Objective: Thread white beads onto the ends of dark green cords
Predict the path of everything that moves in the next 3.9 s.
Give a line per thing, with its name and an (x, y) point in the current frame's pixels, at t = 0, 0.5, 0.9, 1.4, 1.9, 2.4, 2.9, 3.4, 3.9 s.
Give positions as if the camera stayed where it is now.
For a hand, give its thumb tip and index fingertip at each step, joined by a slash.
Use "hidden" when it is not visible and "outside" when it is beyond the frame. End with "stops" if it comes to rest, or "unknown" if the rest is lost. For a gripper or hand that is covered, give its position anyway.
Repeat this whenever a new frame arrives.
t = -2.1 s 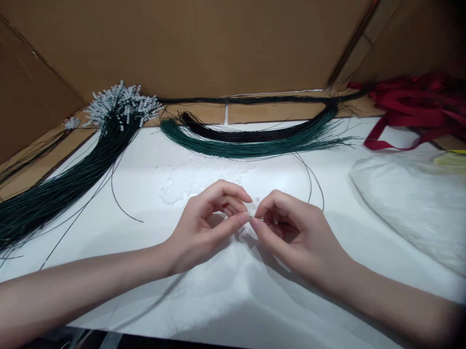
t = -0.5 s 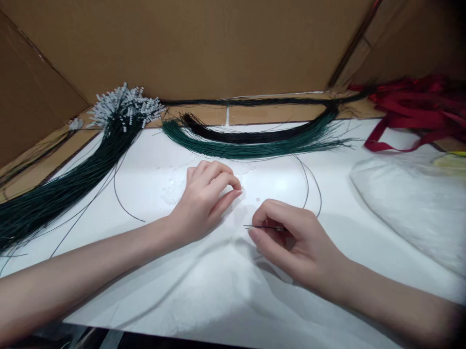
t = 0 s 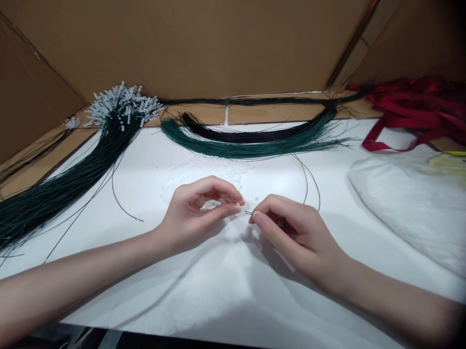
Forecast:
small white bead: (240, 206) (241, 212) (240, 211) (241, 210) (241, 211) (242, 213) (242, 213) stops
left hand: (240, 210)/(241, 202) (246, 216)/(242, 199) (242, 215)/(244, 201) (243, 215)/(243, 200) (245, 215)/(241, 198) (246, 218)/(242, 198) (246, 218)/(243, 199) (247, 222)/(244, 202) (245, 223)/(244, 203)
right hand: (257, 218)/(261, 235) (258, 216)/(263, 233) (257, 215)/(259, 228) (257, 217)/(257, 226) (258, 219)/(261, 230) (260, 219)/(260, 233) (264, 223)/(259, 233) stops

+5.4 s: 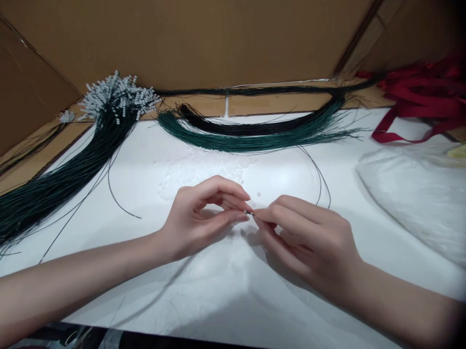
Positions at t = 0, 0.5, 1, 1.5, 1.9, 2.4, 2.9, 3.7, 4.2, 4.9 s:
left hand: (247, 218)/(250, 200) (242, 217)/(251, 202) (242, 220)/(254, 205) (238, 221)/(253, 206) (238, 225)/(257, 219) (238, 225)/(257, 218) (228, 187)/(234, 185) (229, 189)/(235, 190) (226, 191)/(236, 199) (245, 219)/(244, 205)

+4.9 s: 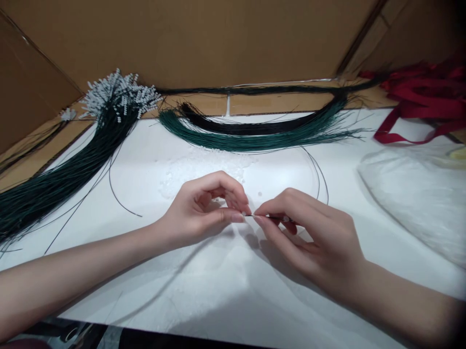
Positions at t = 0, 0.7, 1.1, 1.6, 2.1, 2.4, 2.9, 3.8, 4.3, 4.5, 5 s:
right hand: (264, 218)/(260, 225) (271, 218)/(268, 231) (272, 224)/(264, 231) (270, 225)/(264, 231) (270, 225)/(263, 229) (270, 226)/(264, 232) (270, 226)/(264, 235) (268, 229)/(265, 234) (267, 230)/(266, 238) (268, 231)/(266, 239) (273, 233)/(267, 241)

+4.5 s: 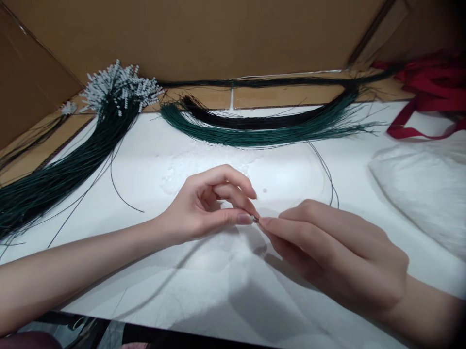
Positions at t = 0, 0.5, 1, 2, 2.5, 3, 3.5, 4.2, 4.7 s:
dark green cord (two strands): (336, 191) (337, 191) (337, 192) (334, 188) (331, 186) (331, 181) (331, 172) (336, 177) (334, 177)
small white bead: (252, 217) (253, 217) (253, 218) hidden hidden hidden hidden (254, 216) (264, 216)
left hand: (251, 220)/(252, 198) (251, 222)/(254, 198) (251, 222)/(253, 199) (253, 218)/(257, 196) (254, 218)/(256, 197) (253, 210)/(257, 190) (248, 209)/(247, 185) (248, 222)/(261, 218) (245, 224)/(260, 219)
right hand: (274, 229)/(273, 237) (281, 232)/(273, 240) (280, 234)/(269, 236) (275, 217)/(271, 226) (276, 213)/(272, 224) (274, 214)/(265, 220) (279, 209)/(265, 208) (264, 219)/(265, 225) (273, 221)/(266, 223)

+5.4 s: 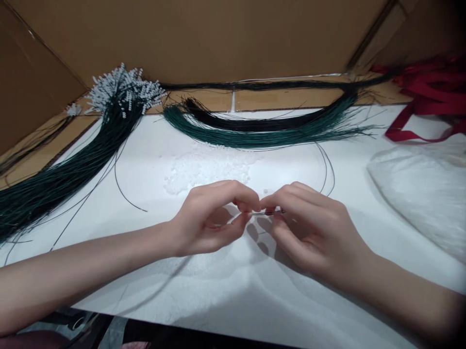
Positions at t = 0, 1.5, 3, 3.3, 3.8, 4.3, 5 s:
left hand: (246, 219)/(261, 215) (244, 215)/(258, 207) (227, 186)/(232, 188) (227, 184)/(227, 189) (236, 191)/(229, 189) (243, 191)/(240, 195) (255, 206)/(259, 208)
right hand: (277, 218)/(262, 217) (284, 212)/(261, 211) (270, 211)/(265, 219) stops

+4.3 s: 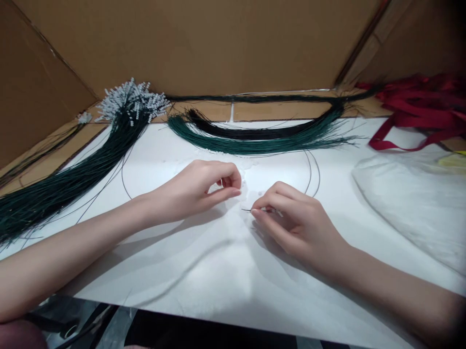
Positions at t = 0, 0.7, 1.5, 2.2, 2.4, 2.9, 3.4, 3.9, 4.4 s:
dark green cord (two strands): (320, 180) (314, 176) (310, 172) stops
left hand: (238, 193)/(236, 196) (249, 206)/(252, 208) (246, 209)/(250, 209) (247, 212)/(250, 210) (246, 216)/(251, 210) (247, 216)/(249, 203) (247, 217)/(252, 202) (246, 216)/(255, 201) (246, 215)/(256, 201)
right hand: (260, 211)/(255, 218) (261, 210)/(259, 218) (264, 212)/(261, 219) (263, 214)/(260, 222) (263, 214)/(260, 222) (263, 215)/(260, 224) stops

